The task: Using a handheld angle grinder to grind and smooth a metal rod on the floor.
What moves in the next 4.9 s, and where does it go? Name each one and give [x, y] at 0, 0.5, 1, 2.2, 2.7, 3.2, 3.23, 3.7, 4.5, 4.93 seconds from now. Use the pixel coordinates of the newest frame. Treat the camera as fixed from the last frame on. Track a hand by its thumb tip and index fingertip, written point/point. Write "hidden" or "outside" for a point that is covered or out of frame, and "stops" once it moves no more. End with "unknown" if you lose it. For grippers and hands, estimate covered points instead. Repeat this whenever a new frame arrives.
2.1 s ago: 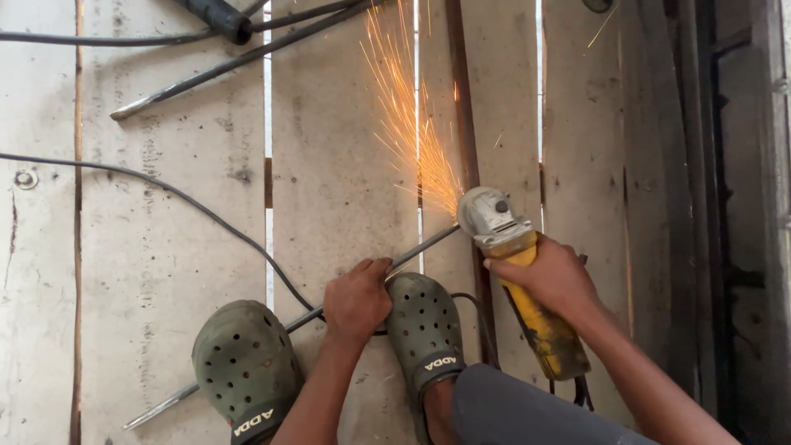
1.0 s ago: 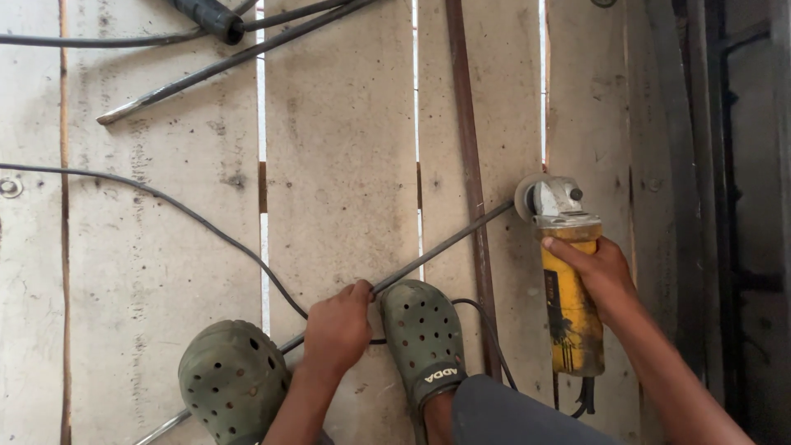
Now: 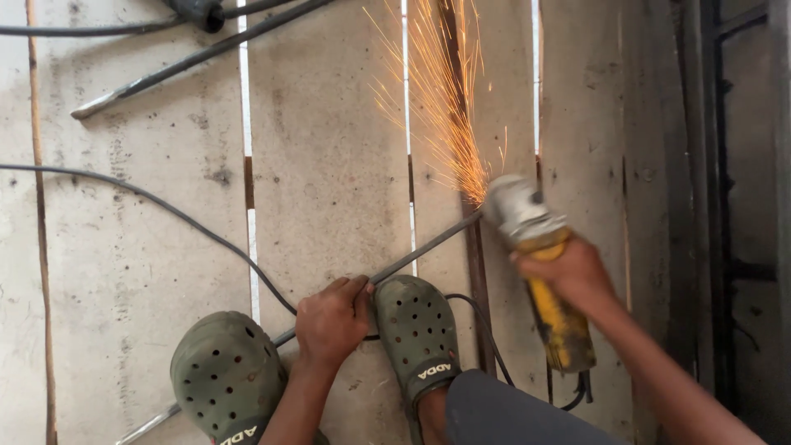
yellow angle grinder: [544, 272] [532, 279] [567, 265] [570, 260] [564, 254] [570, 244] [568, 243] [558, 243] [550, 254] [537, 268]
right hand: [517, 259]/[537, 246] [497, 264]/[522, 256] [522, 236]/[543, 244] [543, 234]/[566, 239] [538, 228]/[555, 233] [542, 217]/[560, 219] [538, 218]/[559, 219] [528, 222]/[550, 218] [522, 239]/[544, 236] [504, 255]/[524, 247]

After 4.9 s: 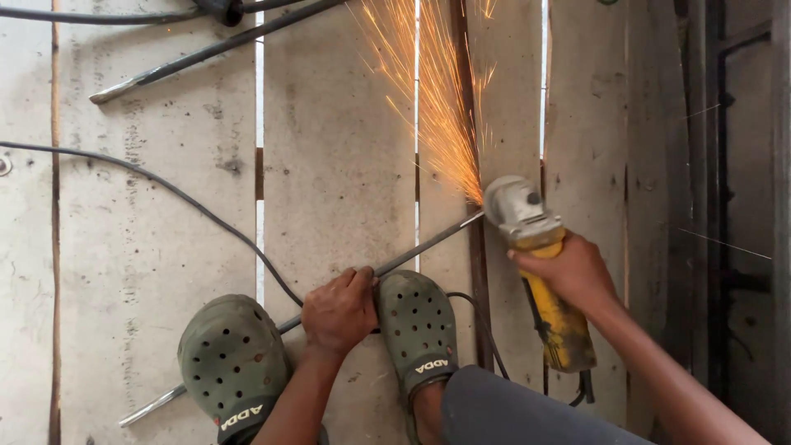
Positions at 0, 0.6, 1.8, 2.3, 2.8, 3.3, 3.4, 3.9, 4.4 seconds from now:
yellow angle grinder: [545, 272] [530, 271] [534, 274] [524, 281] [542, 266] [552, 261] [549, 262] [581, 254] [571, 246]
thin metal rod: [319, 307] [316, 304] [321, 304] [322, 300] [318, 305] [319, 299] [319, 303] [327, 297] [337, 291]
right hand: [514, 257]/[533, 250] [502, 253]/[520, 250] [493, 249]/[521, 252] [481, 252]/[517, 261] [512, 247]/[534, 240] [523, 242]/[545, 242] [520, 241]/[541, 237] [550, 226]/[570, 230] [545, 220]/[564, 225]

